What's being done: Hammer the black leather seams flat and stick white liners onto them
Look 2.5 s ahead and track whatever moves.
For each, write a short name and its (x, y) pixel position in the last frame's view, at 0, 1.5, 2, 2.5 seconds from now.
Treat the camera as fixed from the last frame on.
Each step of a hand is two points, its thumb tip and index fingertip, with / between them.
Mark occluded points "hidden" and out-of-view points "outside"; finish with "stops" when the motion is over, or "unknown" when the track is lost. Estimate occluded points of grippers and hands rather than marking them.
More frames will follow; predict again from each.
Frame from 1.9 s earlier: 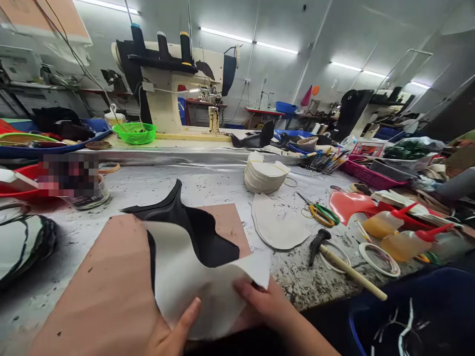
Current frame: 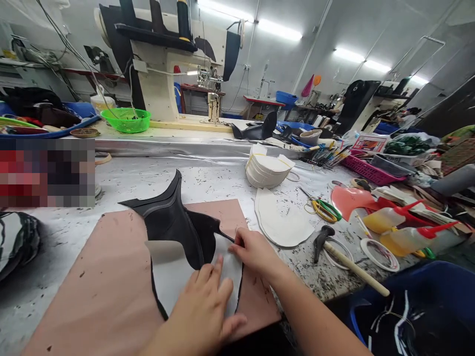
white shoe liner: (194, 282) hidden hidden (190, 273)

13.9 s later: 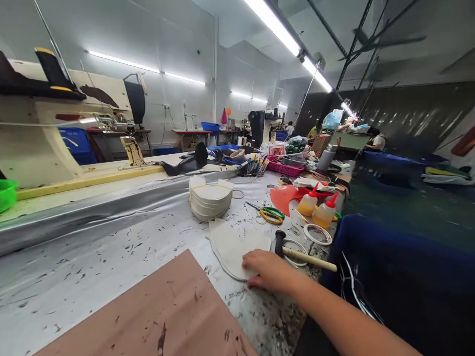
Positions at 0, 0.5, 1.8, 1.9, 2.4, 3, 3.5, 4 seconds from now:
right hand: (248, 287)/(241, 268) (253, 281)/(250, 269) (249, 264)/(247, 266) (250, 263)/(248, 265) (246, 261)/(251, 260) (247, 259)/(250, 259) (246, 254)/(249, 259) (253, 228)/(254, 232)

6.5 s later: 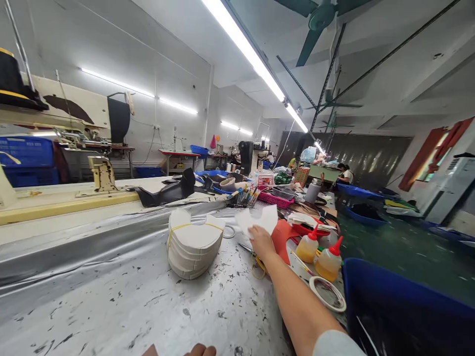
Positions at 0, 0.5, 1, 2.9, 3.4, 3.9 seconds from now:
thin loose stack of white liners: (258, 222) (262, 238) stops
rubber-banded bundle of white liners: (196, 234) (195, 240) (198, 253) (200, 251) (194, 251) (199, 252)
right hand: (248, 228)/(248, 222) (199, 268)/(188, 244) (206, 286)/(196, 264) (188, 230)/(175, 206) (220, 267)/(204, 245) (217, 239)/(217, 234)

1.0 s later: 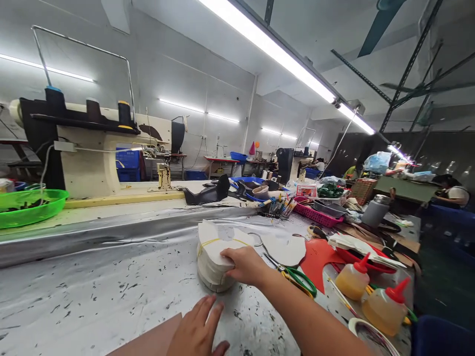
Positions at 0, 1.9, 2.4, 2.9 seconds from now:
left hand: (219, 335)/(222, 300) (232, 286)/(231, 270) (213, 284)/(228, 265) (214, 287)/(230, 266)
right hand: (226, 277)/(220, 256) (211, 224)/(205, 205) (239, 264)/(229, 241) (241, 239)/(242, 235)

